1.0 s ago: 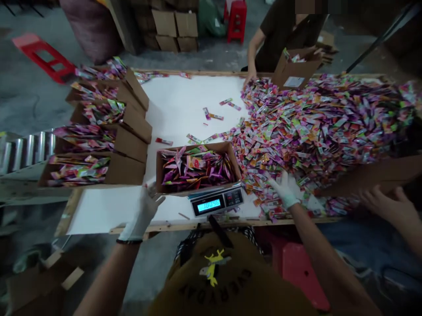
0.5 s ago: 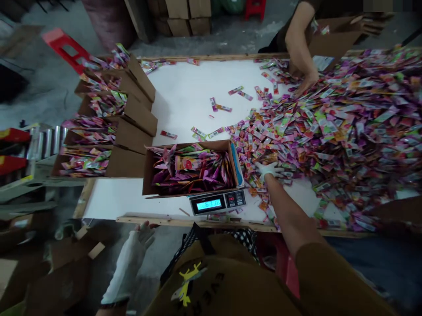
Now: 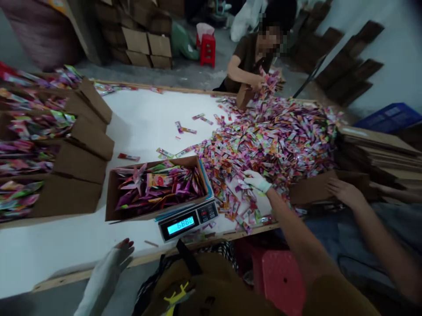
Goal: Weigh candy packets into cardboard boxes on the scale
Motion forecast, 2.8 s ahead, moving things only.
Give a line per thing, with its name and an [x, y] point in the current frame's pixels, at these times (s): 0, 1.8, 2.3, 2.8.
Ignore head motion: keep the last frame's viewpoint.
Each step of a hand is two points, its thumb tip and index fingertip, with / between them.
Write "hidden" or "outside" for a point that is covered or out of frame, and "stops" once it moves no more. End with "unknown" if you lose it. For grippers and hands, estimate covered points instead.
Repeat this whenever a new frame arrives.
handful of candy packets: hidden hidden [153, 194] [209, 156]

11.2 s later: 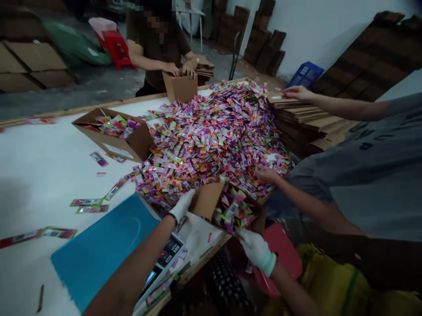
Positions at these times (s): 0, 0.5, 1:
open cardboard box of candy packets: [228, 209] [151, 234] [107, 249]
right hand: [241, 239]/[229, 232] [181, 264]/[174, 261] [162, 204]/[165, 181]

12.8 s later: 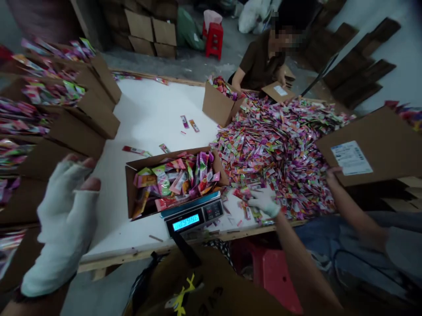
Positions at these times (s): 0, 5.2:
open cardboard box of candy packets with label: [373, 147] [179, 173]
left hand: [103, 180]/[97, 160] [138, 198]/[146, 195]

